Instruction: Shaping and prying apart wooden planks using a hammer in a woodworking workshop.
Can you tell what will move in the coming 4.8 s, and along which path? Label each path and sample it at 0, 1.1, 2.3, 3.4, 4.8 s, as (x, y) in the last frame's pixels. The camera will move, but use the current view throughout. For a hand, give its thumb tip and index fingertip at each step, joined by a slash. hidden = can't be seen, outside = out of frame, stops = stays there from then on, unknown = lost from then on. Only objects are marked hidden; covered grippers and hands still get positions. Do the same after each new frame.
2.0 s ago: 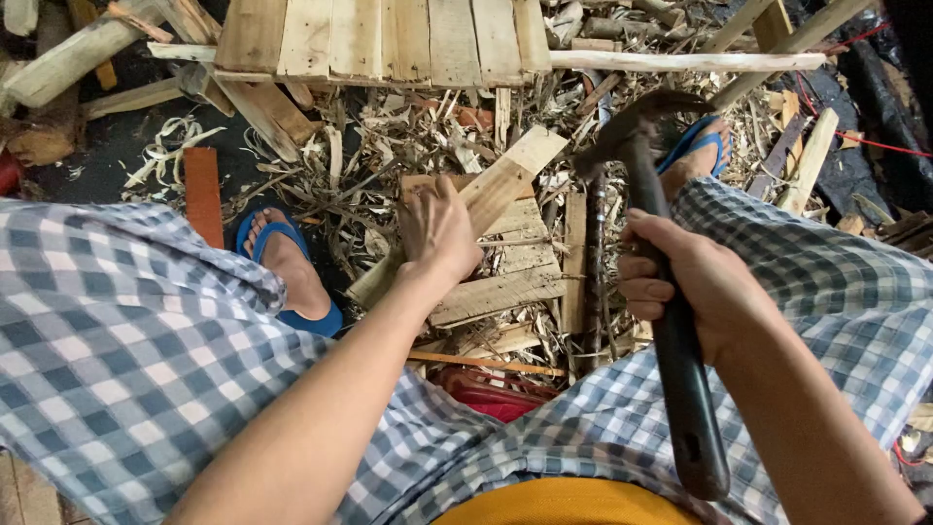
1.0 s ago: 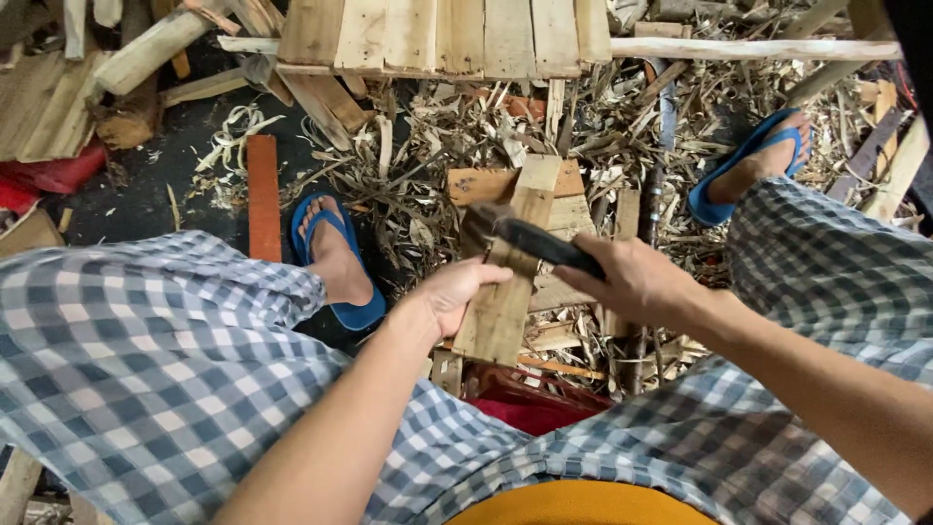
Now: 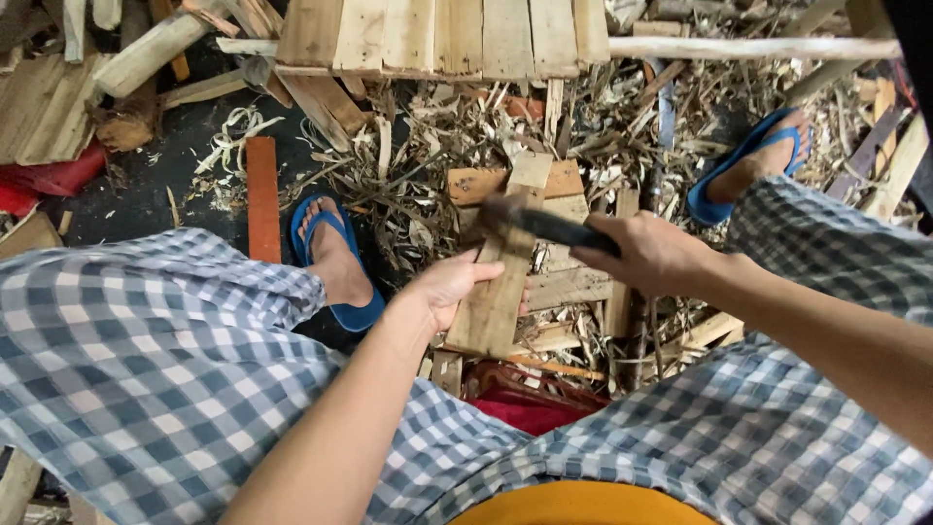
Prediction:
claw hammer with black handle: (566, 232) (565, 251) (693, 245) (679, 320) (676, 333)
wide tan wooden plank: (499, 273) (494, 278) (508, 258) (531, 256) (533, 276)
narrow pale wooden plank: (529, 174) (528, 173) (564, 192) (571, 113) (558, 172)
left hand: (506, 267)/(510, 253) (492, 273)/(486, 253) (506, 276)/(525, 214) (544, 261)/(535, 181) (544, 278)/(539, 234)
right hand: (581, 257)/(598, 255) (575, 269)/(595, 271) (680, 180)/(675, 216) (669, 221)/(662, 256) (662, 244)/(643, 276)

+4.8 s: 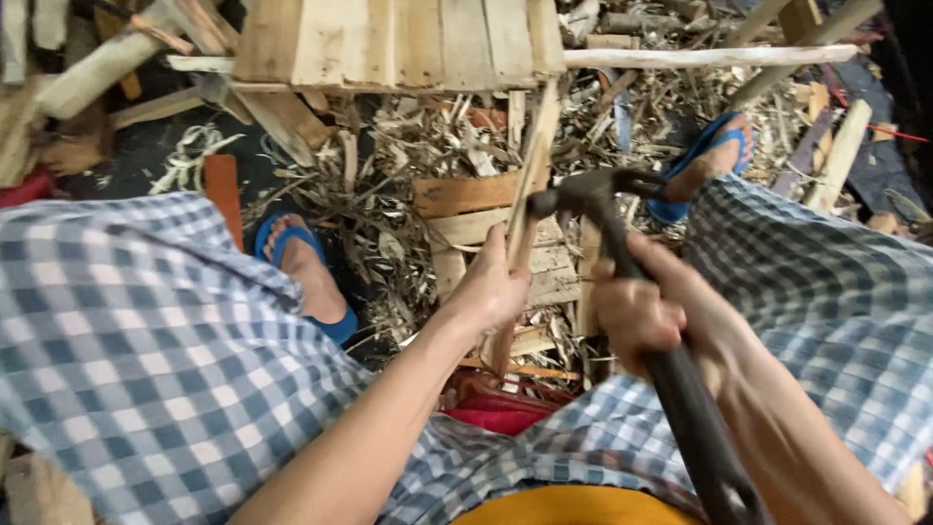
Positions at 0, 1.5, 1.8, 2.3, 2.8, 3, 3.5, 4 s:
claw hammer with black handle: (653, 314) (685, 288) (615, 302) (665, 245) (704, 212) (602, 304) (601, 308) (723, 290)
wide tan wooden plank: (515, 270) (517, 272) (520, 278) (529, 271) (522, 274) (530, 282) (511, 297) (470, 277)
narrow pale wooden plank: (534, 168) (534, 189) (524, 187) (533, 171) (530, 171) (527, 187) (519, 188) (557, 140)
left hand: (526, 271)/(519, 230) (530, 283)/(519, 244) (538, 277)/(540, 245) (532, 281)/(527, 248) (528, 273)/(532, 262) (539, 278)/(543, 260) (518, 301)/(526, 281) (512, 274)/(476, 190)
right hand: (635, 230)/(620, 261) (675, 205)/(670, 235) (604, 224)/(593, 268) (655, 163)/(646, 198) (720, 123)/(689, 174) (581, 238)/(577, 260) (587, 230)/(581, 268) (733, 210)/(690, 234)

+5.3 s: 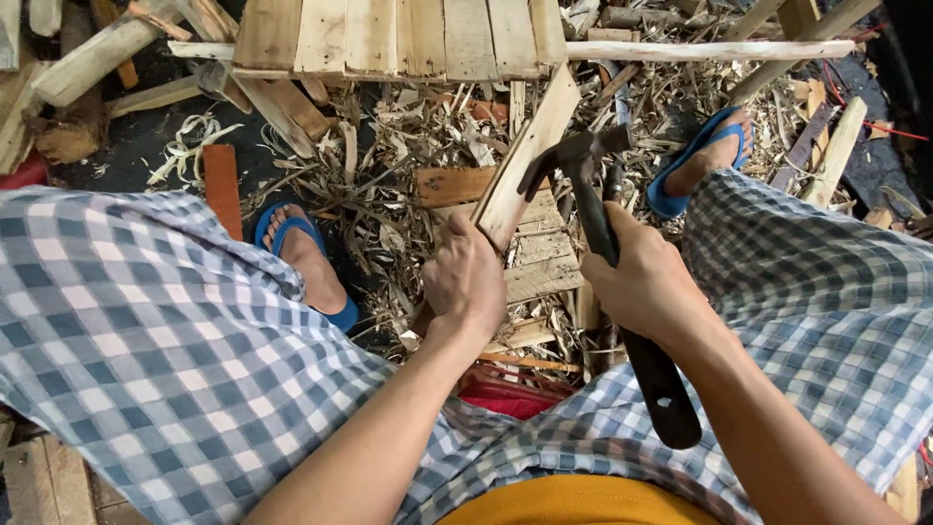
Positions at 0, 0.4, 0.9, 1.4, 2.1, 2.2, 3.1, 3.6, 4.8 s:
claw hammer with black handle: (620, 277) (625, 286) (658, 277) (641, 258) (624, 281) (626, 282) (634, 275) (635, 261) (711, 278)
wide tan wooden plank: (455, 277) (446, 278) (429, 259) (472, 293) (482, 305) (482, 306) (478, 307) (481, 309) (423, 295)
narrow pale wooden plank: (526, 157) (529, 171) (527, 153) (502, 167) (509, 170) (509, 171) (508, 175) (505, 174) (464, 167)
left hand: (485, 240)/(468, 227) (487, 259)/(457, 223) (479, 253)/(442, 208) (503, 264)/(492, 241) (519, 261)/(509, 254) (514, 261)/(505, 254) (503, 262)/(498, 263) (520, 274)/(507, 266) (454, 249)/(460, 241)
right hand: (586, 264)/(603, 212) (598, 274)/(606, 228) (626, 257)/(613, 213) (613, 250)/(625, 197) (603, 275)/(600, 222) (607, 279)/(604, 226) (612, 271)/(604, 219) (615, 263)/(596, 211) (708, 301)/(645, 254)

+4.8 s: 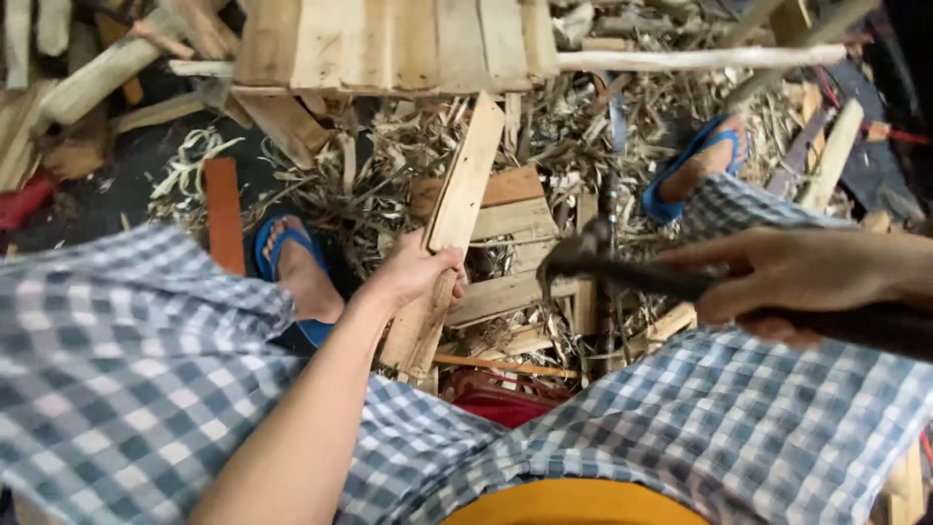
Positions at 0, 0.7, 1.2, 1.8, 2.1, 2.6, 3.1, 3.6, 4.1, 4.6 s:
claw hammer with black handle: (714, 289) (663, 271) (624, 279) (640, 289) (655, 277) (654, 268) (683, 252) (750, 217) (738, 253) (678, 298)
wide tan wooden plank: (424, 303) (473, 316) (475, 316) (482, 327) (481, 327) (476, 324) (478, 328) (442, 318) (473, 305) (467, 300)
narrow pale wooden plank: (465, 175) (527, 177) (508, 180) (501, 192) (509, 190) (506, 193) (513, 198) (507, 193) (494, 205) (491, 188)
left hand: (455, 257)/(461, 248) (513, 262)/(511, 260) (506, 262)/(506, 266) (509, 270)/(502, 273) (514, 267)/(506, 271) (505, 266)/(500, 268) (509, 274)/(509, 251) (482, 274)/(481, 247) (485, 279)/(470, 256) (496, 205)/(503, 205)
right hand: (711, 312)/(648, 263) (631, 256)/(630, 212) (604, 275)/(603, 225) (608, 284)/(589, 232) (616, 278)/(592, 224) (618, 267)/(594, 222) (641, 257)/(599, 215) (786, 228)/(700, 206) (745, 238)/(689, 240) (683, 277)/(655, 272)

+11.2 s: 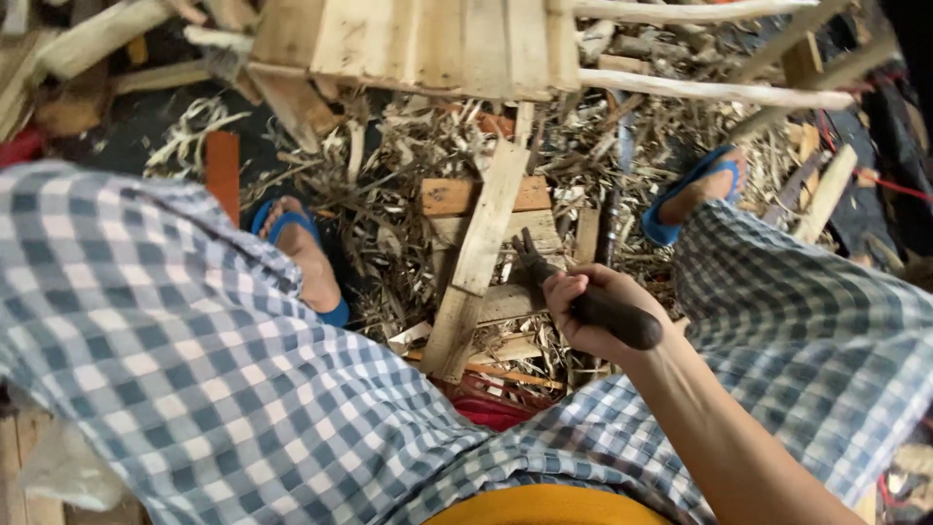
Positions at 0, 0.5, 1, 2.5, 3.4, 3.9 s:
claw hammer with black handle: (576, 296) (580, 288) (622, 304) (601, 302) (633, 303) (675, 299)
wide tan wooden plank: (459, 314) (459, 314) (459, 314) (563, 289) (529, 264) (500, 238)
narrow pale wooden plank: (490, 217) (490, 217) (490, 217) (645, 184) (611, 196) (599, 164)
right hand: (572, 268)/(567, 273) (579, 264)/(570, 268) (621, 269)/(603, 277) (587, 243)/(593, 278) (597, 290)/(614, 301) (650, 265)/(654, 285)

